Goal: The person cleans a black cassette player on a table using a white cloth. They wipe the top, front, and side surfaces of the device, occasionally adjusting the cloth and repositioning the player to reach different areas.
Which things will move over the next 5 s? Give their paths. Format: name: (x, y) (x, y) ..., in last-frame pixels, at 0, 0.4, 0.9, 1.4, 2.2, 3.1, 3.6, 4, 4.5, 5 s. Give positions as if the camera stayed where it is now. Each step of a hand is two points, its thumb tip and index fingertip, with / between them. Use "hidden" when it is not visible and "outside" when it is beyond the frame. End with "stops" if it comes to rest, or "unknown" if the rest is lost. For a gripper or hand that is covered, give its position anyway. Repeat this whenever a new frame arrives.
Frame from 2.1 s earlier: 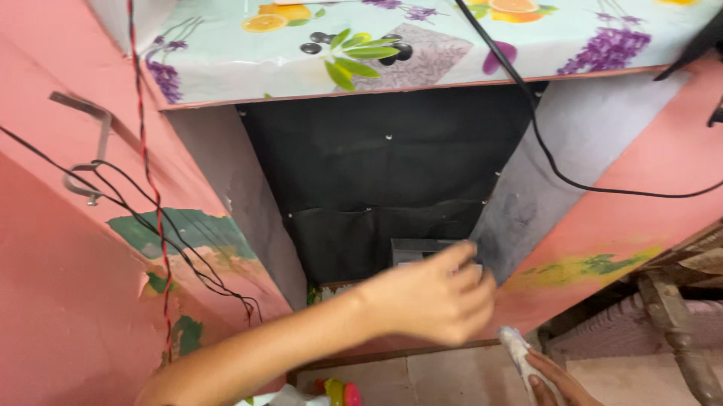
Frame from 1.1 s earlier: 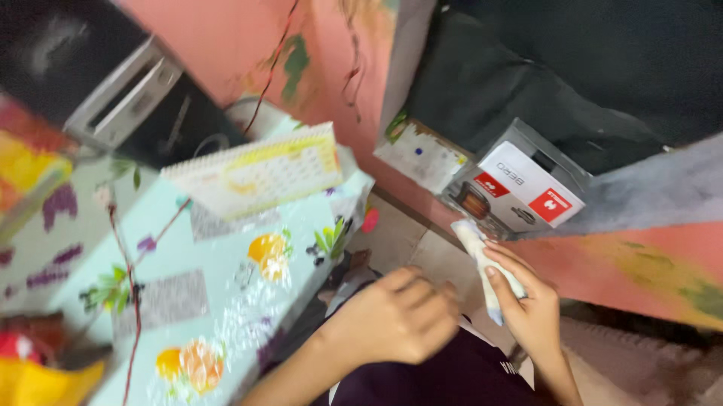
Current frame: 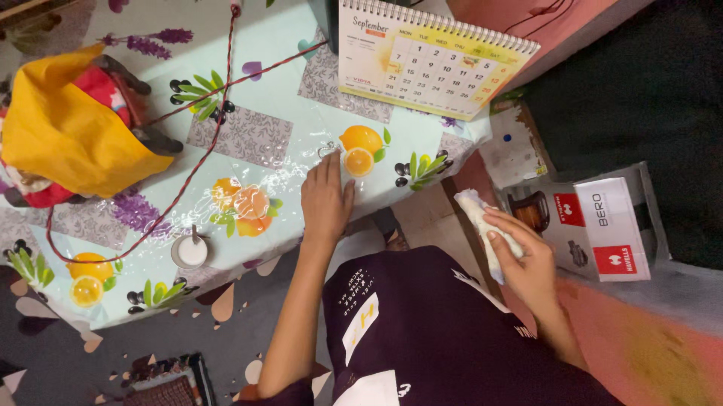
white patterned cloth: (483, 226) (445, 206) (484, 169) (464, 154) (498, 134) (467, 120) (342, 176) (337, 160) (323, 189) (301, 195)
spiral-bound desk calendar: (427, 62) (427, 62) (427, 62) (427, 62) (427, 62) (412, 80) (238, 153) (236, 141) (213, 168) (180, 185)
small metal hook: (328, 149) (268, 168) (191, 193) (144, 197) hidden (193, 196) hidden hidden hidden hidden
left hand: (351, 185)/(336, 153) (332, 158)/(328, 149) (196, 199)/(189, 199) (155, 198)/(149, 197) (207, 195)/(187, 182) (335, 92)/(315, 69) (157, 173)/(160, 172) (152, 175)/(160, 179) (126, 191)/(144, 201) (73, 213)/(108, 219)
right hand: (492, 233)/(487, 215) (453, 214)/(449, 198) (502, 158)/(494, 151) (483, 138)/(473, 134) (512, 113)/(520, 92) (465, 106)/(468, 81) (340, 172)/(333, 137) (331, 157)/(327, 121) (317, 187)/(314, 154) (296, 194)/(288, 159)

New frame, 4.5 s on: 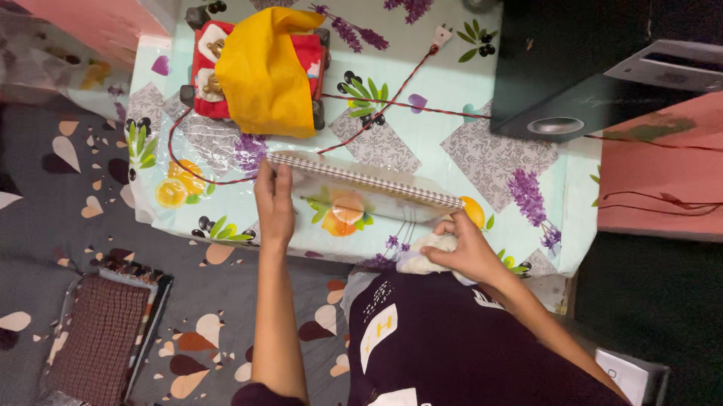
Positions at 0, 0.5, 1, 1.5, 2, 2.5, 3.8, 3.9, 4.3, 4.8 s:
white patterned cloth: (427, 255) (407, 248) (501, 272) (533, 303) (496, 285) (466, 264) (486, 329) (412, 337) (329, 398) (369, 396)
spiral-bound desk calendar: (361, 189) (327, 186) (324, 177) stops
left hand: (285, 166)/(286, 178) (233, 157)/(247, 172) (261, 205)/(245, 190) (547, 280)/(551, 237) (502, 276)/(514, 246) (456, 262)/(484, 244) (367, 355)/(382, 286) (350, 376)/(386, 290) (313, 400)/(331, 379) (359, 379)/(376, 346)
right hand: (424, 251)/(438, 220) (404, 246)/(414, 210) (518, 255)/(500, 244) (558, 302)/(545, 278) (512, 300)/(521, 289) (461, 283)/(479, 256) (523, 344)/(522, 319) (455, 366)/(450, 339) outside/(357, 400) outside

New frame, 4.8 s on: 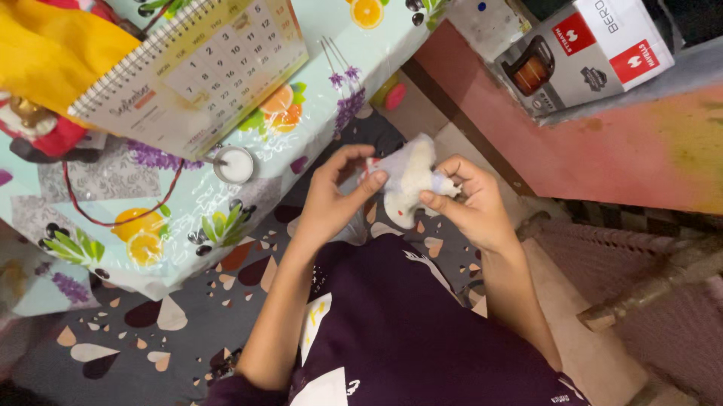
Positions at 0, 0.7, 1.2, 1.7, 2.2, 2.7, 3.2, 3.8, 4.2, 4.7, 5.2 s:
white patterned cloth: (407, 180) (381, 30) outside outside outside outside outside outside outside outside outside
left hand: (386, 179)/(372, 148) (343, 43)/(349, 3) outside outside outside outside outside outside outside outside outside
right hand: (423, 194)/(434, 185) (396, 84)/(414, 53) (369, 5)/outside outside outside outside outside outside outside outside outside

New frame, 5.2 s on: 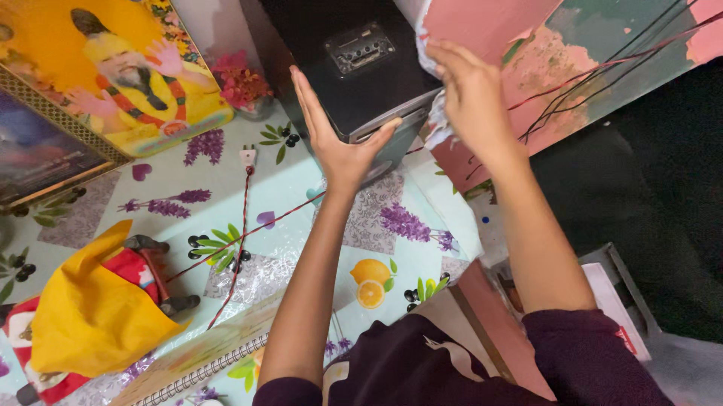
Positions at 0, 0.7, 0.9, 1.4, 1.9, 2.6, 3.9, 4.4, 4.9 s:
white patterned cloth: (435, 90) (381, 86) (442, 87) (374, 110) (411, 81) (442, 123) (321, 102) (304, 75) outside
left hand: (398, 122)/(297, 73) (393, 124)/(295, 75) (399, 124)/(295, 74) (384, 115)/(292, 79) (394, 123)/(292, 76) (394, 126)/(292, 76) (311, 149)/(338, 110) (295, 110)/(320, 73) (243, 31)/outside
right hand: (445, 74)/(430, 51) (404, 115)/(382, 80) (453, 69)/(440, 47) (400, 142)/(377, 110) (437, 104)/(413, 67) (452, 76)/(445, 66) (436, 143)/(405, 121) (370, 31)/(369, 22) (381, 31)/(377, 31)

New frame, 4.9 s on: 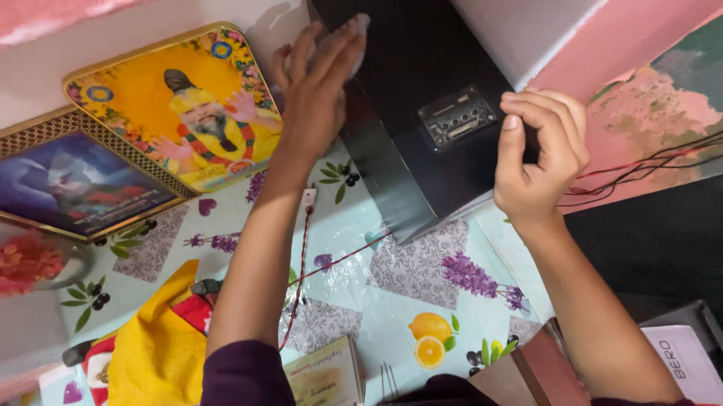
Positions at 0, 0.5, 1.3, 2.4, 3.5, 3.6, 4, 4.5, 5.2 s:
white patterned cloth: (345, 43) outside (396, 111) (455, 77) outside outside outside (383, 103) (419, 91)
left hand: (334, 87)/(359, 37) (313, 52)/outside (405, 148)/(415, 103) (455, 88)/(478, 72) outside outside (314, 22)/outside (351, 119)/(404, 94) (411, 108)/(442, 96)
right hand: (512, 113)/(506, 111) (520, 112)/(515, 106) (516, 122)/(509, 116) (509, 122)/(503, 119) (513, 126)/(509, 122) (515, 126)/(508, 123) (516, 130)/(511, 129) (516, 128)/(509, 128) (513, 132)/(506, 133)

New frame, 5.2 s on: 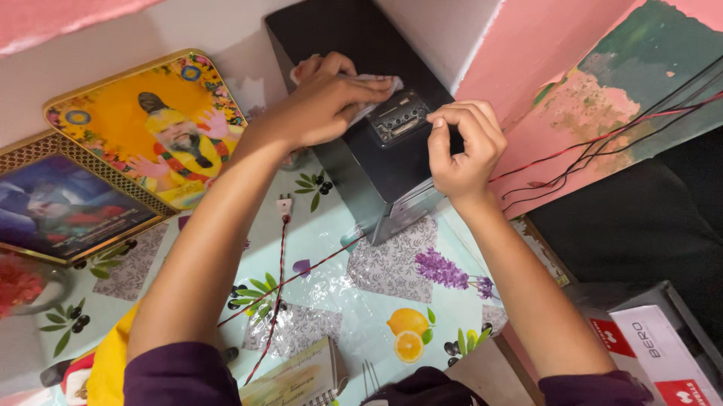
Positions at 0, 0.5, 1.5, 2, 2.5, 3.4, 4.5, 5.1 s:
white patterned cloth: (367, 96) (376, 44) (276, 19) (337, 134) (353, 118) (390, 62) (284, 30) (339, 128)
left hand: (362, 110)/(388, 99) (366, 59)/(393, 34) (269, 47)/(284, 9) (304, 150)/(344, 119) (345, 130)/(371, 110) (391, 71)/(406, 54) (286, 41)/(290, 10) (330, 152)/(350, 121)

